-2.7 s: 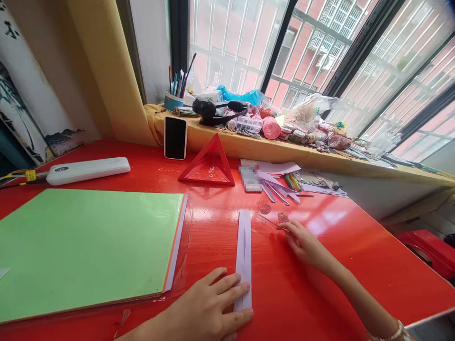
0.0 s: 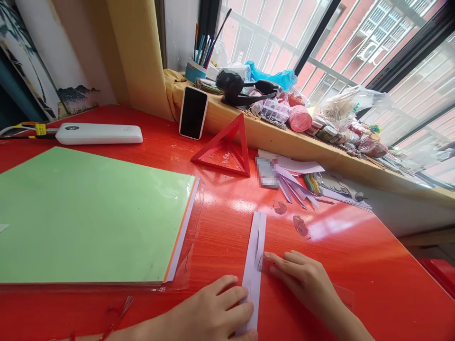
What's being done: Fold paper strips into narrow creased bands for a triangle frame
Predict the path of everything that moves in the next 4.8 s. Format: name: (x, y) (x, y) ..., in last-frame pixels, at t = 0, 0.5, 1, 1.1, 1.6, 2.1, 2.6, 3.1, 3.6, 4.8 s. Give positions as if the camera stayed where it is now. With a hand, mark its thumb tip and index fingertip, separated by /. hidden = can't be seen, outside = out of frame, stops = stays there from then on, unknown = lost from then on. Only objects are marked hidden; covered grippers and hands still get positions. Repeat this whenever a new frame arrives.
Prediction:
folded lilac paper strip: hidden hidden hidden (256, 264) (264, 264) (262, 257) (258, 258) (250, 256) (247, 249) (248, 246)
clear plastic ruler: (306, 279) (299, 240) (297, 234) (298, 236) (300, 240) stops
right hand: (273, 267)/(262, 257) (273, 224)/(266, 219) (282, 208)/(275, 200) (282, 210)/(274, 200) (246, 272)/(231, 259) (249, 266)/(226, 270) (242, 278)/(226, 283) (243, 299)/(242, 309) (239, 274)/(239, 288) (232, 268)/(235, 280)

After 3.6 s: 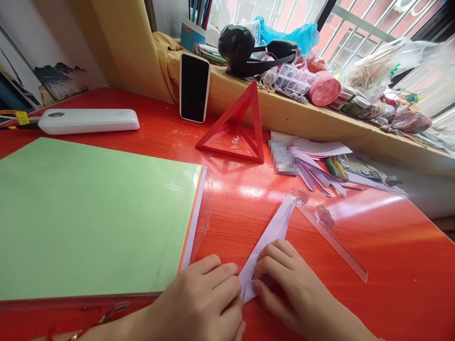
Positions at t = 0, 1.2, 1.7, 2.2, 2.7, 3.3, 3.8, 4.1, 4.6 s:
folded lilac paper strip: (267, 247) (269, 245) (271, 243) (273, 240) (273, 239) (270, 240) stops
left hand: (240, 309)/(246, 323) (237, 305)/(249, 308) (237, 306)/(244, 309) (238, 295)/(251, 296) (235, 300)/(244, 312) (234, 299)/(247, 301) (236, 301)/(251, 304) (234, 296)/(255, 296) (234, 296)/(250, 298)
right hand: (259, 276)/(261, 293) (251, 268)/(255, 283) (279, 251)/(261, 255) (274, 251)/(259, 255) (270, 253)/(261, 266) (256, 277)/(252, 289) (252, 267)/(249, 277) (250, 269)/(250, 279) (260, 276)/(251, 282)

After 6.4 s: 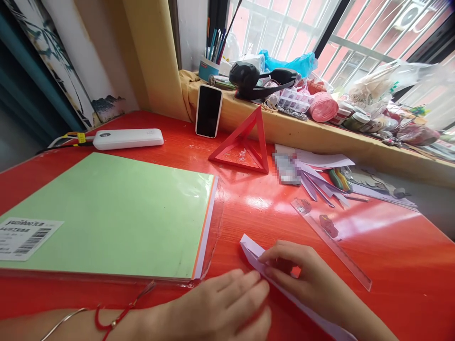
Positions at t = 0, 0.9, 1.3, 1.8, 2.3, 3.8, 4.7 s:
folded lilac paper strip: (293, 294) (283, 296) (282, 305) (283, 310) (279, 307) (278, 313) (299, 276)
left hand: (253, 325)/(269, 317) (253, 311)/(262, 283) (249, 315)/(268, 297) (248, 318)/(267, 299) (253, 314)/(269, 297) (255, 322)/(267, 303) (254, 308)/(265, 299)
right hand: (267, 269)/(257, 270) (251, 246)/(241, 248) (258, 256)/(250, 254) (261, 254)/(261, 261) (261, 259)/(254, 254) (264, 259)/(267, 263) (262, 264)/(252, 266)

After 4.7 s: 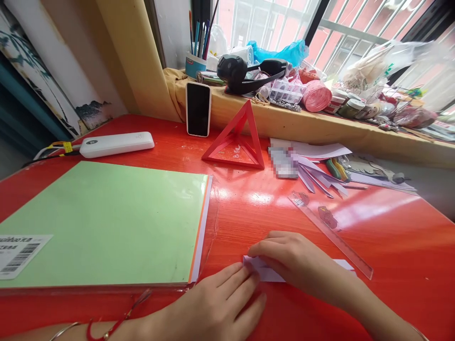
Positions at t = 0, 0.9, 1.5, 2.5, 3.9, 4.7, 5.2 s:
folded lilac paper strip: (297, 271) (296, 280) (296, 297) (293, 297) (292, 298) (296, 300) (298, 300)
left hand: (252, 307)/(264, 297) (244, 313)/(259, 294) (247, 320)/(258, 291) (245, 310)/(259, 295) (239, 313)/(258, 299) (240, 314)/(258, 296) (253, 329)/(260, 299)

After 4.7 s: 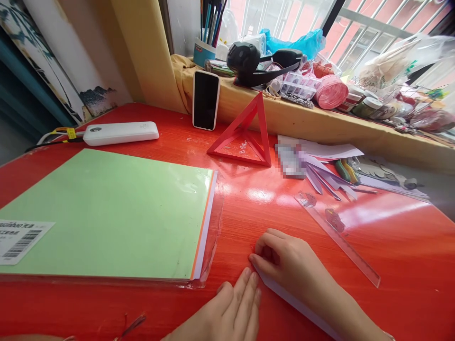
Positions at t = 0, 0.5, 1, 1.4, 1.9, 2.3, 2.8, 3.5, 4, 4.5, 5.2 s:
folded lilac paper strip: (300, 304) (302, 303) (306, 303) (276, 314) (274, 311) (276, 312) (277, 314) (276, 313) (278, 311) (270, 310) (270, 308)
clear plastic ruler: (336, 238) (336, 238) (336, 238) (336, 238) (336, 238) (336, 238) (336, 238) (336, 238) (336, 238) (335, 247) (302, 236)
left hand: (242, 314)/(260, 296) (255, 330)/(263, 299) (255, 332)/(267, 296) (253, 316)/(267, 289) (256, 311)/(265, 280) (259, 313)/(264, 279) (259, 311)/(263, 277) (256, 315)/(265, 278) (257, 319)/(264, 284) (254, 316)/(264, 285) (254, 311)/(262, 290)
right hand: (258, 256)/(261, 263) (259, 255)/(257, 258) (276, 253)/(262, 256) (263, 265)/(253, 261) (265, 258)/(264, 266) (265, 251)/(261, 261) (267, 254)/(262, 266) (270, 267)/(266, 276) (277, 261)/(268, 269) (312, 220)/(308, 206) (270, 250)/(256, 244)

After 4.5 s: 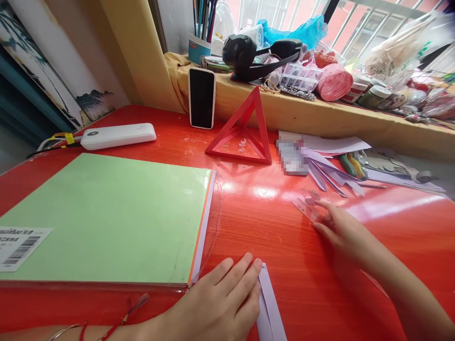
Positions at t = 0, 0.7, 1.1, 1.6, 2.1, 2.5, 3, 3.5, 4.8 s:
folded lilac paper strip: (270, 315) (270, 313) (270, 313) (270, 316) (274, 320) (274, 316) (273, 315) (275, 318) (279, 324)
clear plastic ruler: (340, 246) (304, 237) (302, 233) (298, 234) (305, 229) (304, 233) (304, 233) (306, 236) (317, 282)
left hand: (253, 321)/(264, 288) (253, 316)/(262, 293) (255, 313)/(264, 294) (255, 313)/(262, 293) (254, 314)/(263, 290) (258, 324)/(264, 292) (255, 320)/(266, 291) (257, 326)/(268, 299) (256, 334)/(273, 299)
right hand: (315, 219)/(311, 204) (271, 252)/(256, 245) (270, 251)/(259, 249) (263, 250)/(250, 249) (273, 225)/(259, 214) (271, 261)/(270, 271) (269, 276)/(272, 293) (282, 234)/(270, 219) (301, 261)/(284, 222)

